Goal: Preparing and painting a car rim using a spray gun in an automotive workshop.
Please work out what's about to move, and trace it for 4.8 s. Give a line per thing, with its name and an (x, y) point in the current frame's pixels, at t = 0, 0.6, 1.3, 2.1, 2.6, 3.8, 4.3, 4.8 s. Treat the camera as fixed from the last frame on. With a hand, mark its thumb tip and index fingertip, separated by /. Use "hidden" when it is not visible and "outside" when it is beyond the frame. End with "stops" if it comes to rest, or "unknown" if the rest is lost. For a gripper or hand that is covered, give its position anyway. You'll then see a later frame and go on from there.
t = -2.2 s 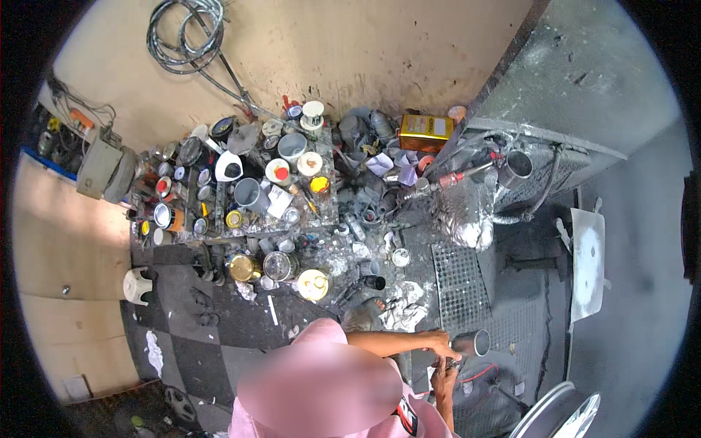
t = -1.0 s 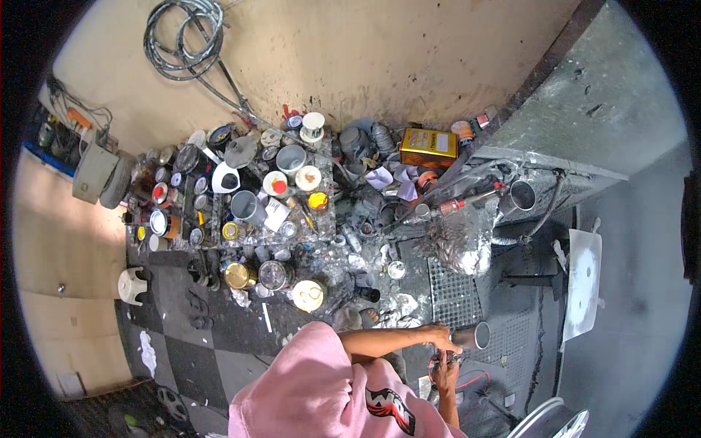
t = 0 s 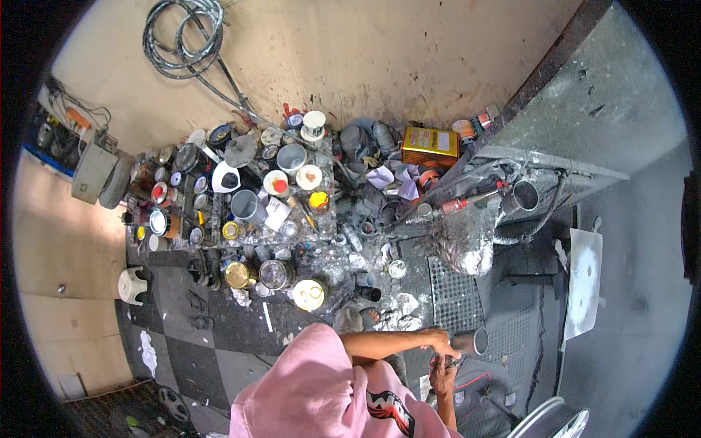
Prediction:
metal spray gun with paint cup: (461, 349) (462, 348) (502, 370) (510, 365) (508, 373) outside outside outside
red air hose: (473, 380) (471, 383) (466, 425) (493, 433) (529, 412) outside outside outside
left hand: (459, 359)/(435, 352) (458, 356)/(435, 345) (461, 364)/(459, 355) (437, 381)/(449, 386) (438, 396)/(448, 396) (478, 373)/(468, 374) outside/(435, 434) outside
right hand: (440, 356)/(435, 359) (441, 353)/(435, 354) (482, 362)/(479, 362) (491, 364)/(484, 366) (485, 373)/(490, 368) outside/(439, 436) outside outside

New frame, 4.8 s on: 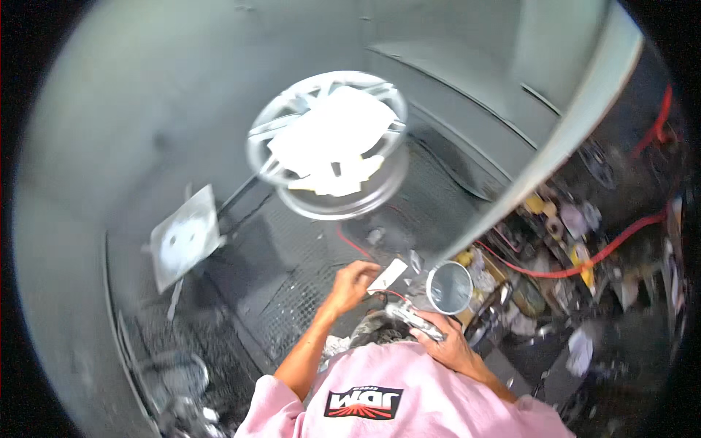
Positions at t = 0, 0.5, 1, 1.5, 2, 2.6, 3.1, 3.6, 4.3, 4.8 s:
metal spray gun with paint cup: (429, 307) (484, 284) (555, 247) (519, 253) (475, 258) (466, 262) (469, 270) stops
red air hose: (389, 292) (446, 262) (529, 258) (494, 264) (451, 283) (432, 298) (442, 309) stops
grey sandpaper piece with yellow backing: hidden hidden hidden hidden hidden hidden hidden hidden (550, 226) (517, 260)
left hand: (366, 275)/(372, 274) (382, 276)/(385, 279) (490, 310)/(489, 300) (462, 319)/(459, 310) (373, 337)/(365, 339) (365, 341)/(359, 342) (379, 335)/(376, 338) (400, 321)/(395, 325) (517, 248)/(514, 257) (512, 260)/(510, 259)
right hand: (410, 335)/(414, 312) (438, 311)/(449, 294) (517, 263)/(527, 253) (490, 270)/(496, 262) (448, 267)/(455, 262) (448, 276)/(454, 274) (455, 289)/(464, 288) (534, 201)/(539, 198) (553, 235)/(551, 229) (529, 271)/(534, 264)

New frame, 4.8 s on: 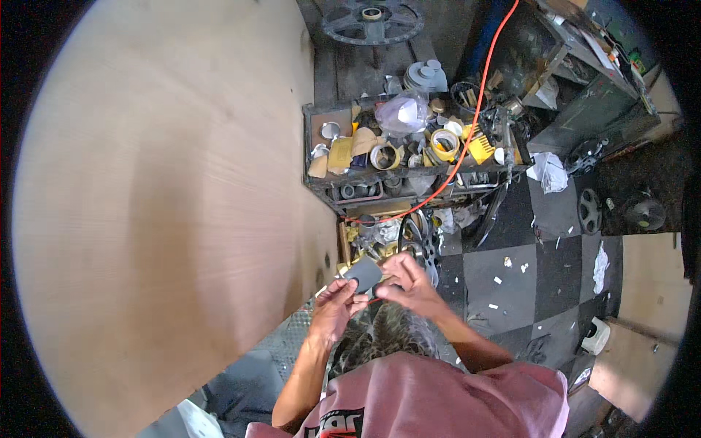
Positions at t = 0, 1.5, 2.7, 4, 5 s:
grey sandpaper piece with yellow backing: (363, 274) (355, 346) (329, 333) (274, 367) (201, 390)
left hand: (354, 282)/(353, 282) (350, 353)/(353, 352) (326, 348)/(314, 347) (201, 383)/(194, 369) (193, 389)/(191, 380)
right hand: (379, 288)/(382, 267) (477, 110)/(483, 109) (333, 333)/(338, 332) (272, 371)/(270, 364) (206, 389)/(208, 386)

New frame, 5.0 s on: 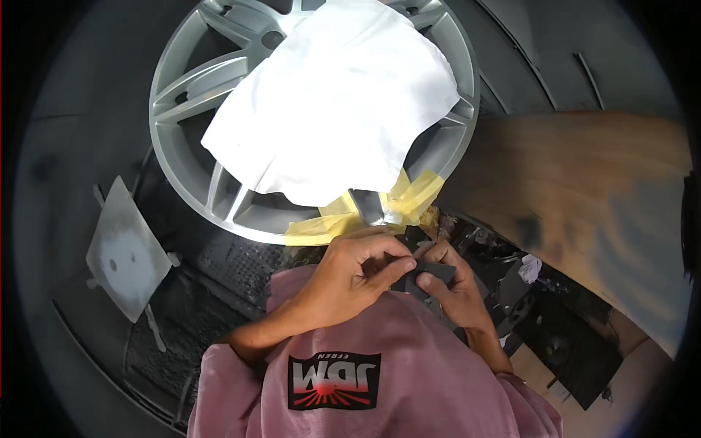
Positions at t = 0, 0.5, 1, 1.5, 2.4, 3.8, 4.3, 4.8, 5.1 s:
grey sandpaper piece with yellow backing: (425, 275) (419, 289) (421, 236) (418, 220) (421, 244) (396, 236) (395, 239) (393, 240) (417, 237)
left hand: (408, 266)/(410, 248) (399, 285)/(410, 269) (374, 249)/(376, 213) (376, 254)/(379, 218) (375, 263)/(377, 223) (372, 273)/(372, 259) (373, 273)/(371, 262) (373, 273)/(369, 263) (376, 262)/(375, 226)
right hand: (420, 273)/(424, 269) (423, 295)/(406, 300) (412, 246)/(412, 215) (411, 247)/(404, 212) (417, 250)/(409, 220) (397, 255)/(386, 219) (395, 256)/(385, 222) (396, 257)/(386, 221) (411, 257)/(402, 216)

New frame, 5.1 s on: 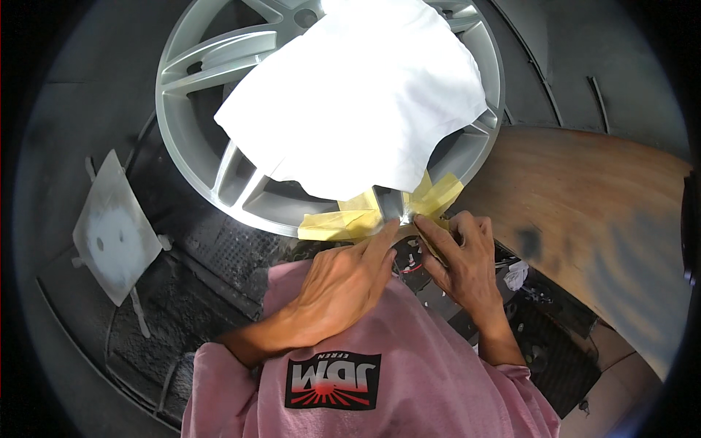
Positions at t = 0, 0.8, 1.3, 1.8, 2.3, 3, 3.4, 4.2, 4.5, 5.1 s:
grey sandpaper piece with yellow backing: (432, 240) (408, 241) (406, 243) (404, 240) (406, 239) (434, 247) (408, 242) (402, 244) (402, 249) (421, 264)
left hand: (391, 262)/(393, 225) (383, 277)/(386, 263) (381, 277)/(382, 265) (380, 277)/(380, 267) (378, 277)/(377, 268) (386, 265)/(390, 223) (388, 283)/(386, 274) (372, 282)/(369, 273) (367, 282)/(372, 268) (371, 286)/(383, 270)
right hand: (423, 259)/(420, 218) (408, 259)/(400, 217) (406, 261)/(400, 219) (404, 257)/(399, 217) (405, 256)/(401, 217) (425, 261)/(426, 218) (406, 257)/(402, 219) (401, 263)/(399, 219) (399, 264)/(401, 220) (412, 281)/(417, 233)

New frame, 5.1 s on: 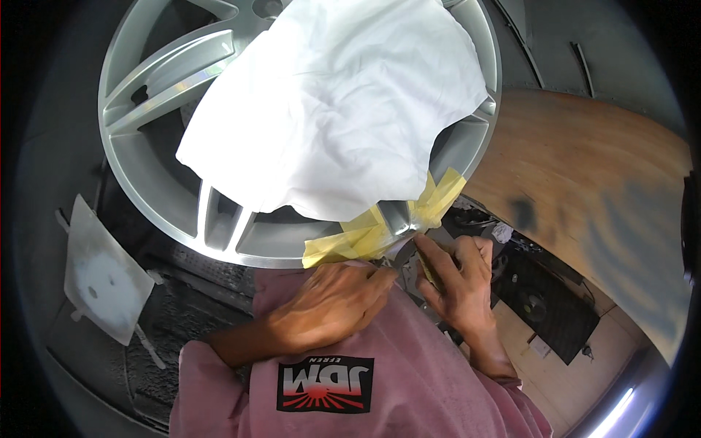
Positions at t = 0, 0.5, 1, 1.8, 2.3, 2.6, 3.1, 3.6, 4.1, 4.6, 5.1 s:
grey sandpaper piece with yellow backing: (428, 265) (413, 253) (411, 254) (460, 261) (429, 260) (415, 260) (414, 262) (414, 264) (414, 261) (416, 253) (421, 257)
left hand: (381, 293)/(390, 273) (379, 292)/(386, 272) (380, 292)/(388, 272) (385, 292)/(384, 279) (381, 322)/(385, 308) (381, 318)/(384, 304) stops
right hand: (420, 279)/(422, 236) (412, 268)/(407, 228) (410, 270)/(407, 228) (446, 262)/(449, 232) (422, 271)/(418, 231) (413, 270)/(405, 228) (416, 271)/(407, 231) (415, 272)/(406, 233) (413, 269)/(404, 230) (417, 264)/(407, 225) (421, 267)/(414, 228)

